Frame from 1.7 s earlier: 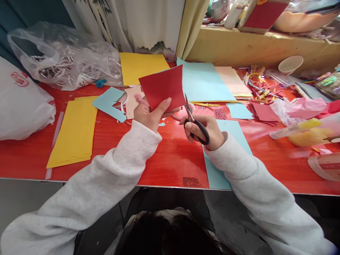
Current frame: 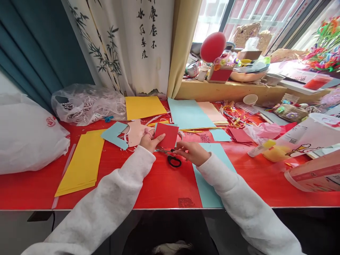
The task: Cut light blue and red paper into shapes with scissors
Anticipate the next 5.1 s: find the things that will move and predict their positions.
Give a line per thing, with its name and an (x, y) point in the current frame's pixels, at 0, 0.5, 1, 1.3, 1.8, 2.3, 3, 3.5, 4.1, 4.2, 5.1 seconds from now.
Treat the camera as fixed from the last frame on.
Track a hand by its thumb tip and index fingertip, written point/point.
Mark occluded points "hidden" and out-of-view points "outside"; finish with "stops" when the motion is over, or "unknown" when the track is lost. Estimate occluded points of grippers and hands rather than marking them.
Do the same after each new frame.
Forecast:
red paper square: (167, 135) (161, 132) (160, 130) (161, 126) (188, 143) (184, 144) (184, 133) (176, 137) (167, 132) (168, 133) (174, 140)
small light blue paper square: (156, 129) (187, 126) (219, 134) stops
L-shaped light blue paper piece: (114, 134) (114, 134) (114, 134) (114, 134) (112, 127) (109, 121) (173, 147) (175, 154) (178, 151) (179, 152) (178, 156)
left hand: (167, 132)/(163, 132) (161, 131)/(159, 132) (162, 130)/(160, 131) (160, 126)/(157, 133) unknown
right hand: (174, 154)/(172, 148) (193, 128)/(193, 133) (227, 130)/(226, 129) (209, 124)/(205, 123) (194, 143)/(204, 144) (189, 144)/(198, 146) (192, 130)/(195, 132) (184, 137)/(184, 130) (181, 146)/(177, 142) (183, 142)/(179, 140) (182, 145)/(176, 138)

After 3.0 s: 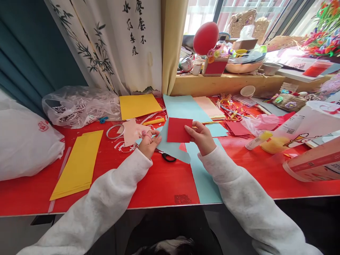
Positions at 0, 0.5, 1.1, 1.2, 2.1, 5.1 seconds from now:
red paper square: (180, 130) (171, 135) (163, 130) (163, 131) (169, 138) (129, 181)
L-shaped light blue paper piece: (169, 145) (170, 152) (174, 149) (174, 150) (174, 154) (121, 127)
stack of long yellow paper sheets: (80, 164) (80, 164) (80, 164) (80, 164) (80, 164) (77, 157)
left hand: (164, 137)/(159, 135) (169, 141)/(166, 136) (159, 135)/(155, 132) unknown
right hand: (185, 127)/(189, 128) (177, 135)/(178, 128) (175, 143)/(172, 139) (177, 140)/(173, 138) (176, 143)/(170, 135) (240, 228)/(228, 214)

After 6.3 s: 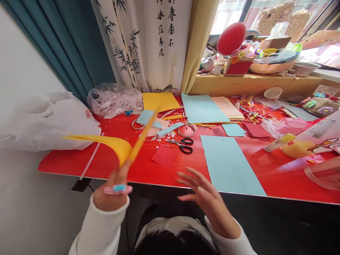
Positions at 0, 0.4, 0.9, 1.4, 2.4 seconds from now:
stack of long yellow paper sheets: (120, 146) (180, 170) (183, 182) (179, 194) (172, 164)
left hand: (130, 177)/(128, 160) (183, 212)/(184, 185) (169, 189)/(168, 181) (141, 174)/(136, 151) (145, 167)/(138, 158)
right hand: (200, 185)/(190, 169) (182, 172)/(177, 166) (182, 179)/(181, 167) (206, 204)/(194, 188) (201, 171)/(209, 152)

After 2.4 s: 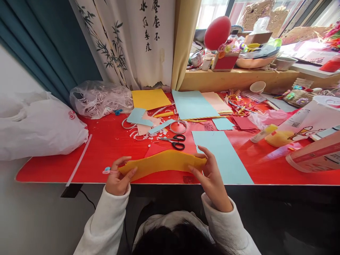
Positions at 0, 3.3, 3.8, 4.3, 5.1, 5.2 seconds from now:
red paper square: (156, 149) (156, 149) (155, 151) (171, 159) (202, 184) (206, 167)
stack of long yellow paper sheets: (164, 161) (101, 151) stops
large light blue paper sheet: (222, 156) (222, 156) (222, 156) (222, 156) (212, 160) (212, 162)
left hand: (136, 168)/(128, 159) (131, 157)/(124, 148) (152, 154)/(144, 153) (169, 146)/(168, 150) (204, 171)/(197, 173) (204, 154)/(197, 157)

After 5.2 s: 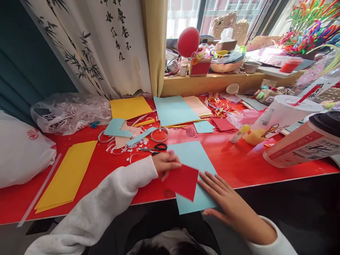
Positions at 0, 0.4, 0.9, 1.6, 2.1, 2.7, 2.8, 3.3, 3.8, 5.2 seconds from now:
red paper square: (182, 181) (180, 161) (181, 161) (180, 157) (174, 144) (159, 143) (159, 143) (163, 146) (185, 113) (151, 134)
large light blue paper sheet: (194, 170) (201, 183) (200, 184) (203, 187) (185, 175) (166, 170) (166, 171) (172, 175) (179, 141) (150, 108)
left hand: (182, 164)/(177, 168) (176, 155)/(173, 152) (182, 163)/(174, 150) (177, 158)/(176, 150) unknown
right hand: (204, 212)/(197, 181) (242, 206)/(238, 190) (223, 205)/(224, 215) (237, 179)/(238, 170) (182, 140)/(183, 139) (166, 138)/(166, 137) (166, 138)/(167, 139) (169, 140)/(172, 142) (190, 115)/(189, 117) (158, 129)/(157, 132)

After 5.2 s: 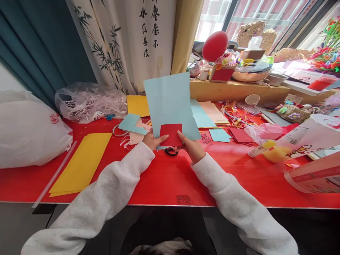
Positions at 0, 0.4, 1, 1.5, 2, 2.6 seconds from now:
large light blue paper sheet: (171, 108) (172, 103) (178, 108) (181, 106) stops

